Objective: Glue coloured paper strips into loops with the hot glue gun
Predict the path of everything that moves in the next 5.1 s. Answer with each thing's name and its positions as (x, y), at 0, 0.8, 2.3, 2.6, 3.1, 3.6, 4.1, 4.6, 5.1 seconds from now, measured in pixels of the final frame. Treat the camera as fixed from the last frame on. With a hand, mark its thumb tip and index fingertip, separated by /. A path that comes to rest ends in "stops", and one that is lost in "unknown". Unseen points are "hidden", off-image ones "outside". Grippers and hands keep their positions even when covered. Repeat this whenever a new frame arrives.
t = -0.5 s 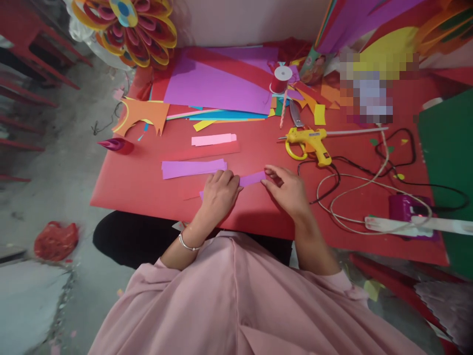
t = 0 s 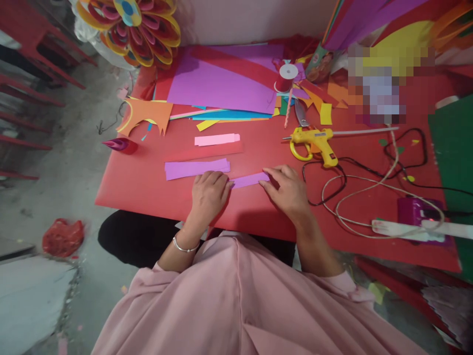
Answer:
stack of purple paper strips: (197, 169) (194, 159) stops
left hand: (232, 181)/(229, 182) (219, 171)/(217, 171) (224, 188)/(221, 180) (217, 189)/(216, 183) (215, 190)/(214, 184) (205, 191)/(208, 186) stops
right hand: (262, 180)/(262, 169) (262, 179)/(261, 170) (262, 177)/(262, 168) (264, 178)/(263, 168) (246, 194)/(245, 182) stops

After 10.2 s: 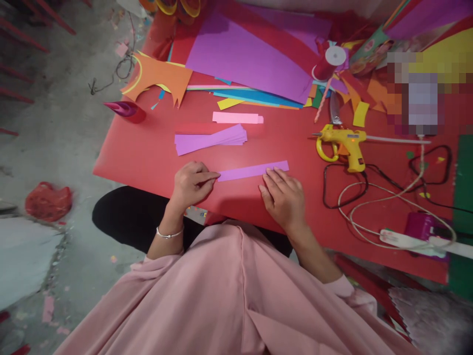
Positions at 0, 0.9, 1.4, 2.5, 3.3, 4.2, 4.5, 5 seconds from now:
left hand: (214, 177)/(220, 177) (214, 178)/(220, 177) (214, 177)/(220, 176) (270, 166)/(274, 171) (281, 172)/(284, 162) (277, 170)/(285, 157) stops
right hand: (262, 186)/(260, 175) (263, 186)/(261, 175) (263, 186)/(262, 175) (265, 185)/(260, 176) (305, 178)/(312, 153) (330, 146)/(354, 150) (335, 150)/(352, 149) (336, 155)/(360, 144)

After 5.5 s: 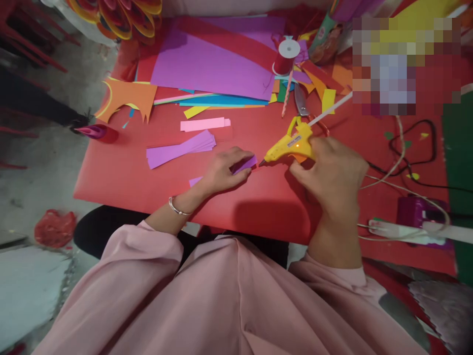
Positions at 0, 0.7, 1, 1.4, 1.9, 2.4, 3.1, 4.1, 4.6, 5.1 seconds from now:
yellow hot glue gun: (294, 145) (292, 145) (291, 145) (290, 143) (290, 139) (291, 140) (292, 146) (320, 131) stops
right hand: (295, 157)/(304, 144) (296, 159)/(300, 146) (297, 158)/(299, 143) (297, 157)/(299, 142) (298, 154)/(297, 138) (298, 154)/(299, 138) (296, 157)/(302, 145) (275, 164)/(266, 163) (270, 172)/(261, 172) (269, 172)/(260, 171)

